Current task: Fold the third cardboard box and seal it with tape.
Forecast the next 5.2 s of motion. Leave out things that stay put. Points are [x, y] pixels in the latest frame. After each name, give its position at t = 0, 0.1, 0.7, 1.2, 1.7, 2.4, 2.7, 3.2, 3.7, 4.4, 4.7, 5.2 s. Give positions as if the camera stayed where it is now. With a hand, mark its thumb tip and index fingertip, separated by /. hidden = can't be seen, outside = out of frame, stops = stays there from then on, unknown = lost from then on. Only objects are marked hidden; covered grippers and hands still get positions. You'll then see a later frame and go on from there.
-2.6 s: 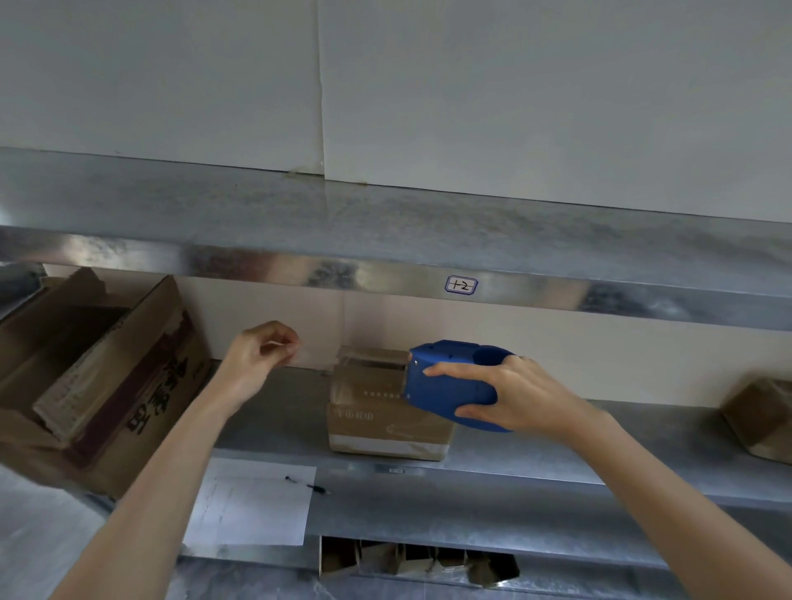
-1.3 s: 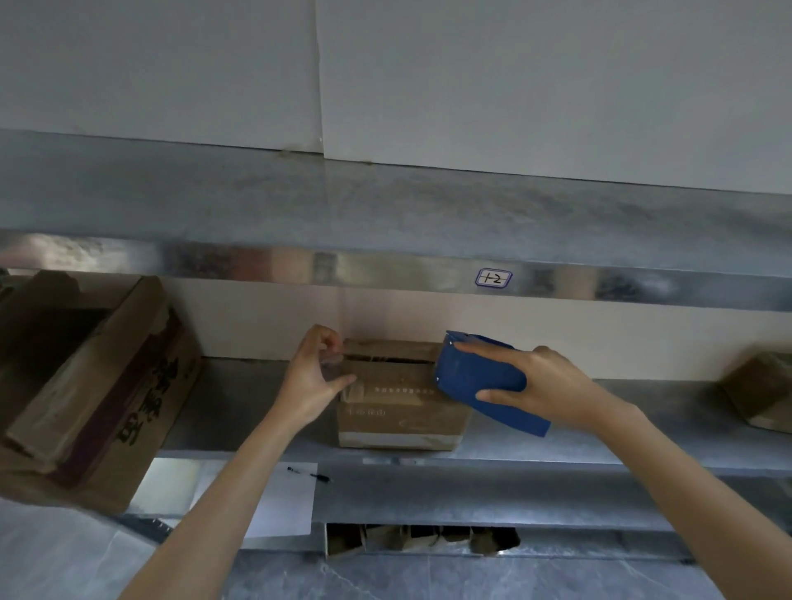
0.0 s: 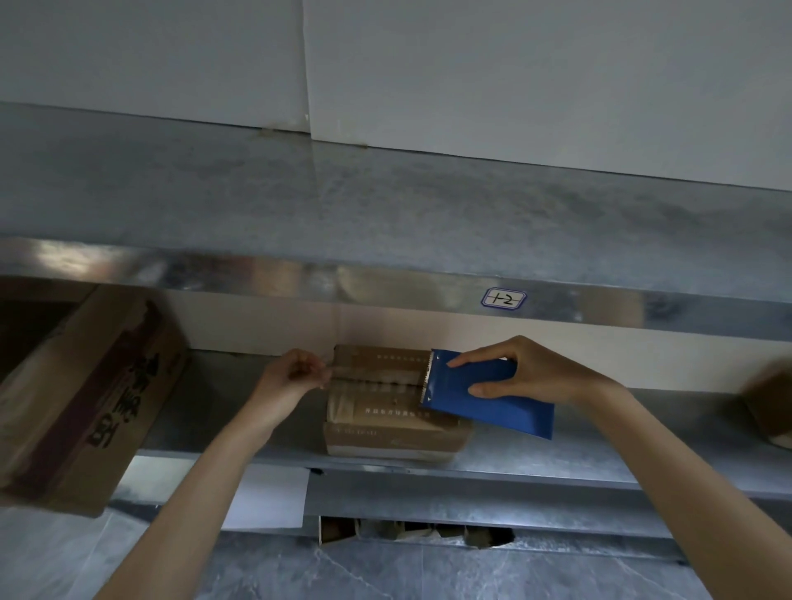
small brown cardboard box: [396, 403] [396, 403] [396, 403] [396, 403] [396, 403] [399, 405] [398, 404] [402, 407] [408, 404] stops
blue tape dispenser: [488, 392] [487, 393] [485, 394] [482, 396] [485, 399] [490, 399] [490, 399] [502, 394] [540, 388] [584, 409] [562, 411] [533, 414]
left hand: [330, 375]/[322, 369] [325, 373]/[323, 369] [321, 375]/[323, 371] [326, 379]/[323, 373] [327, 392]/[321, 387] [395, 384]/[374, 352] [395, 390]/[374, 352] [403, 392]/[376, 349] [409, 392]/[383, 345] stops
right hand: [470, 389]/[451, 363] [471, 391]/[452, 364] [466, 390]/[448, 362] [464, 392]/[446, 364] [466, 393]/[449, 364] [466, 392]/[448, 360] [471, 394]/[449, 360] [484, 388]/[458, 359] [519, 384]/[488, 354] [560, 404]/[533, 376] [532, 406]/[511, 379] [503, 411]/[478, 380]

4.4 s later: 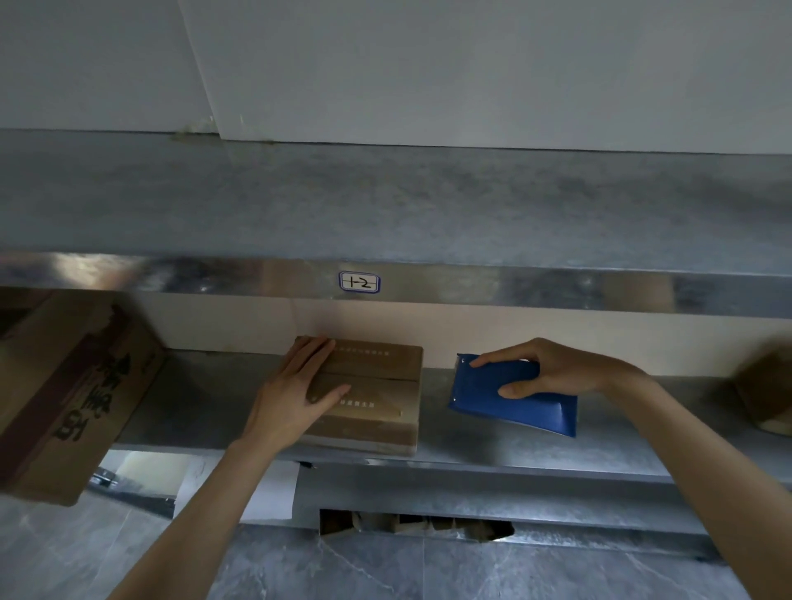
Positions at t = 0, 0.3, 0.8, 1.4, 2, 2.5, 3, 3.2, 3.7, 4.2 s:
small brown cardboard box: [361, 393] [359, 395] [355, 398] [334, 398] stops
blue tape dispenser: [514, 395] [494, 397] [474, 398] [464, 397] [455, 399] [468, 394] stops
left hand: [347, 384]/[330, 339] [346, 386]/[330, 340] [345, 386]/[331, 341] [329, 383]/[313, 344] [332, 400]/[310, 343] [329, 397]/[307, 344] [320, 402]/[324, 357] [319, 402]/[325, 359] [324, 401]/[323, 354] [326, 396]/[299, 336]
right hand: [498, 390]/[473, 363] [472, 393]/[451, 367] [445, 399]/[424, 369] [446, 413]/[442, 364] [444, 370]/[452, 334] [359, 364]/[380, 327] [344, 396]/[335, 359] [343, 392]/[334, 363] [342, 396]/[330, 366] [358, 371]/[374, 337]

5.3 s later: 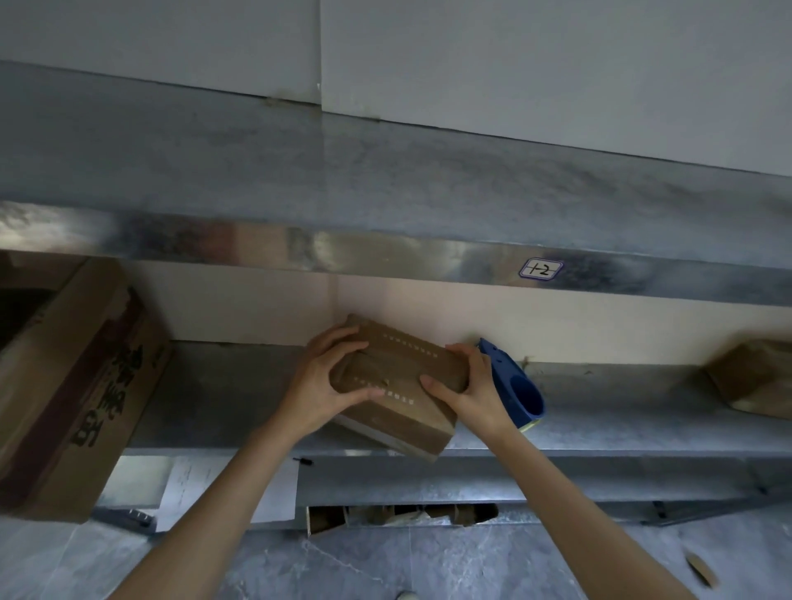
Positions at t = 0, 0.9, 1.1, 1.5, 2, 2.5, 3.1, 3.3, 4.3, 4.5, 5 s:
small brown cardboard box: [396, 387] [395, 384] [403, 386] [416, 389] [415, 389] [432, 395] [450, 418] [468, 437] stops
blue tape dispenser: [511, 386] [511, 386] [511, 386] [501, 388] [496, 384] [496, 382] [510, 374] [519, 388] [527, 490] stops
left hand: [382, 388]/[367, 344] [394, 383]/[364, 344] [393, 382]/[357, 346] [394, 392]/[345, 360] [378, 402]/[351, 370] [426, 400]/[387, 367] [438, 441]/[403, 388] [433, 430]/[408, 391] [434, 470]/[457, 460] [428, 470]/[458, 463] [422, 475]/[454, 460]
right hand: [422, 377]/[445, 349] [421, 384]/[403, 358] [459, 366]/[439, 350] [496, 386]/[490, 350] [496, 394]/[487, 350] [496, 391]/[485, 342] [512, 394]/[492, 342] [516, 390]/[505, 340] [536, 519]/[494, 475] [542, 534]/[499, 490] [534, 532]/[499, 488]

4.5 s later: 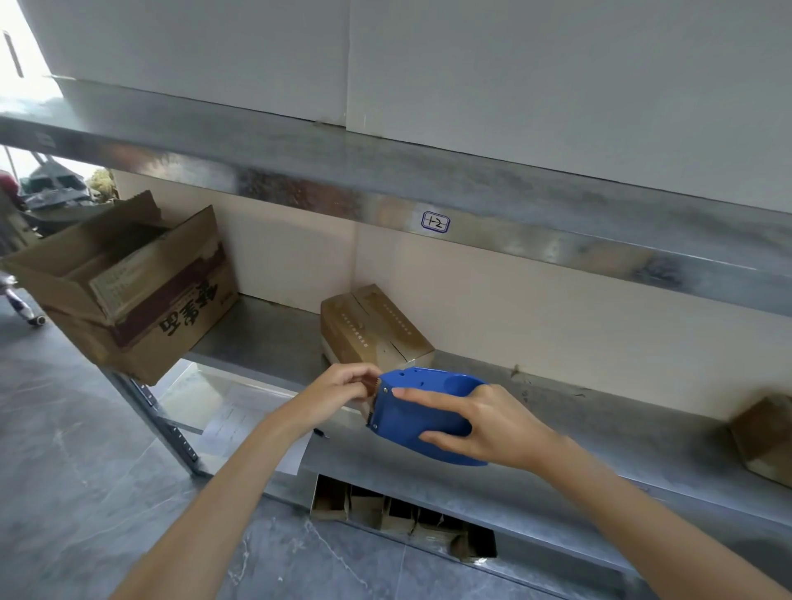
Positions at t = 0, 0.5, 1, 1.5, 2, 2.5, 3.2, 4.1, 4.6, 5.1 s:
blue tape dispenser: [431, 413] [430, 413] [436, 398] [491, 385] [503, 393] [500, 388] [486, 389] [494, 392] [496, 385] [482, 374]
left hand: [368, 388]/[392, 388] [366, 395]/[389, 385] [371, 375]/[384, 360] [327, 359]/[333, 341] [359, 377]/[364, 363] [355, 375]/[365, 351] [360, 381]/[363, 358] [360, 368]/[368, 357] [403, 389]/[380, 347] [375, 389]/[363, 349]
right hand: [427, 435]/[395, 385] [423, 435]/[395, 383] [426, 409]/[396, 369] [480, 397]/[449, 361] [486, 409]/[467, 358] [487, 404]/[467, 361] [477, 401]/[455, 359] [483, 405]/[464, 357] [482, 400]/[461, 350] [471, 391]/[447, 342]

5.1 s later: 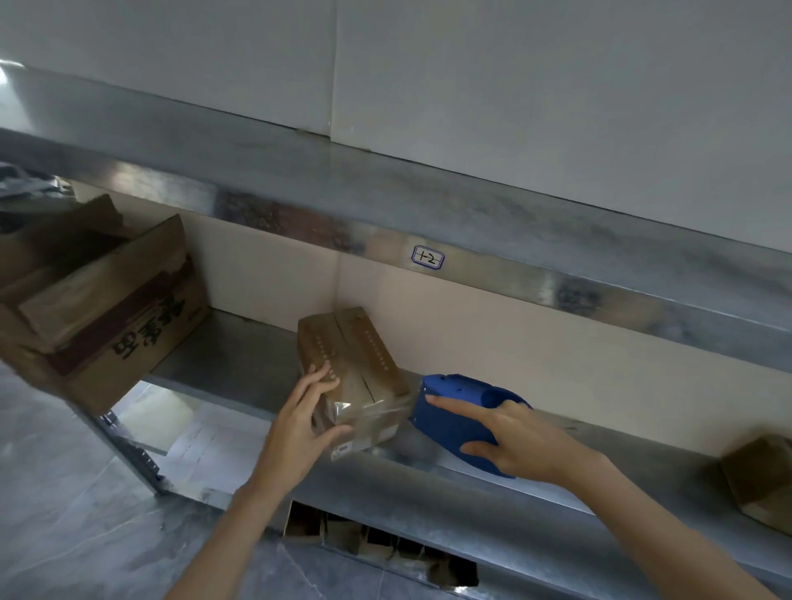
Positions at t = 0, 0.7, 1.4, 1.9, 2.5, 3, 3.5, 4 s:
small brown cardboard box: [354, 377] [338, 377] stops
blue tape dispenser: [473, 421] [449, 418] [473, 412] [459, 400] [434, 394] [427, 398] [425, 401] [436, 394]
left hand: [354, 430]/[342, 382] [327, 430]/[315, 380] [328, 427]/[318, 379] [326, 429]/[319, 381] [326, 428]/[317, 378] [325, 428]/[316, 378] [326, 429]/[313, 380] [328, 419]/[315, 379]
right hand: [459, 437]/[435, 383] [443, 441]/[412, 397] [471, 432]/[439, 393] [456, 415]/[428, 380] [421, 424]/[399, 378] [418, 411]/[418, 364] [418, 396]/[422, 354] [356, 416]/[354, 364]

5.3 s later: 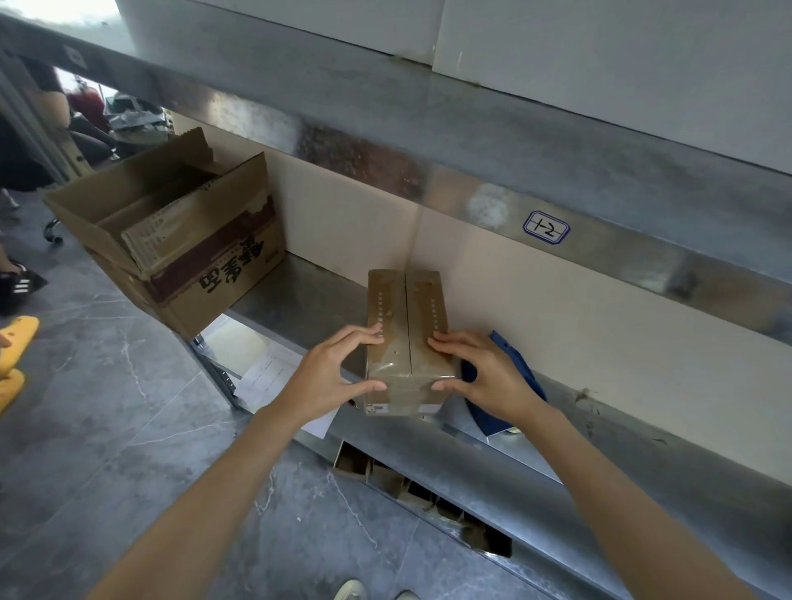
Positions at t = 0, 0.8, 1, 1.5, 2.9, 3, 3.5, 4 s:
left hand: [388, 386]/[384, 340] [380, 364]/[384, 345] [377, 361]/[384, 344] [373, 363]/[383, 343] [376, 362]/[383, 347] [378, 361]/[382, 347] [390, 377]/[377, 340] [367, 346]/[344, 315]
right hand: [433, 384]/[431, 338] [427, 359]/[428, 340] [433, 359]/[428, 339] [449, 357]/[430, 340] [441, 356]/[432, 341] [434, 356]/[430, 342] [422, 374]/[420, 345] [379, 372]/[377, 339]

